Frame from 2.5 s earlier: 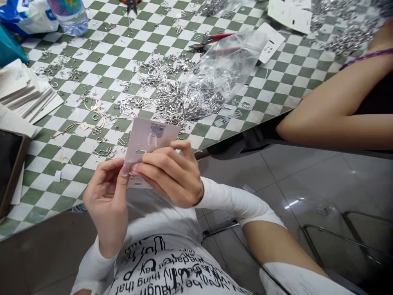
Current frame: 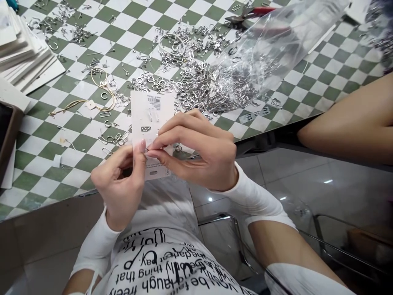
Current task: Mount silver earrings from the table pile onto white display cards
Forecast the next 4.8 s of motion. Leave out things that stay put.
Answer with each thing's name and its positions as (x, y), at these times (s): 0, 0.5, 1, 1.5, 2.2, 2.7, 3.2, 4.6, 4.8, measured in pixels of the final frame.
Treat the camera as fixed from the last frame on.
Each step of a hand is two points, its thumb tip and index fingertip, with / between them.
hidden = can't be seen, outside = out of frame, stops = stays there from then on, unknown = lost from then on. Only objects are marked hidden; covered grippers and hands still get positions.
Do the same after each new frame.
white earring display card: (152, 134) (151, 137) (151, 138) (149, 138) (150, 137) (147, 138) (87, 126) (104, 71) (108, 74)
small silver earring piece: (147, 152) (142, 153) (140, 153) (142, 150) (142, 152) (140, 151) (86, 145) hidden hidden
left hand: (144, 146)/(145, 162) (142, 147)/(145, 161) (139, 148)/(148, 158) (138, 147)/(145, 162) (139, 147)/(145, 164) (133, 146)/(139, 161) (83, 137)/(88, 155) (110, 122)/(116, 122) (111, 123)/(122, 123)
right hand: (149, 148)/(155, 151) (147, 150)/(149, 155) (146, 151)/(148, 156) (150, 152)/(147, 155) (152, 148)/(150, 160) (157, 121)/(154, 116) (168, 72)/(168, 71) (123, 110)/(141, 132) (122, 114)/(141, 133)

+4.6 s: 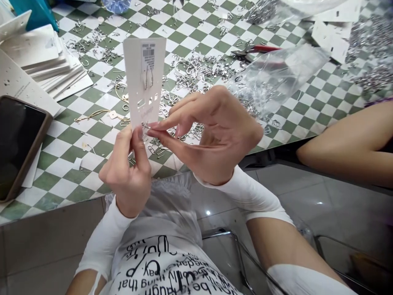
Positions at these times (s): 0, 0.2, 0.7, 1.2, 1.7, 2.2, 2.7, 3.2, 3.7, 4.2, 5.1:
white earring display card: (145, 90) (146, 92) (146, 93) (144, 93) (143, 93) (141, 100) (143, 106) (149, 102) (145, 114) (148, 114) (149, 119)
left hand: (139, 131)/(143, 131) (140, 132)/(148, 133) (139, 132)/(148, 132) (139, 133)/(147, 131) (142, 137)/(147, 130) (138, 133)/(147, 143) (138, 135)/(143, 155) (138, 135)/(144, 156) (139, 136)/(145, 157) (140, 135)/(145, 155) (142, 133)/(149, 152)
right hand: (159, 123)/(172, 142) (153, 126)/(170, 143) (153, 129)/(173, 144) (155, 127)/(174, 147) (152, 128)/(169, 150) (152, 128)/(148, 130) (151, 132)/(148, 131) (155, 134)/(149, 136) (150, 135)/(150, 134) (155, 134)/(151, 136) (154, 136)/(151, 135)

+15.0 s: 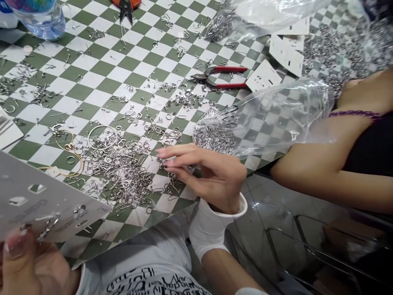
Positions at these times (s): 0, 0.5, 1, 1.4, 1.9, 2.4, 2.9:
white earring display card: hidden (142, 287) hidden hidden outside (84, 261) (115, 239)
right hand: (167, 170)/(166, 170) (166, 236)/(174, 226) unknown

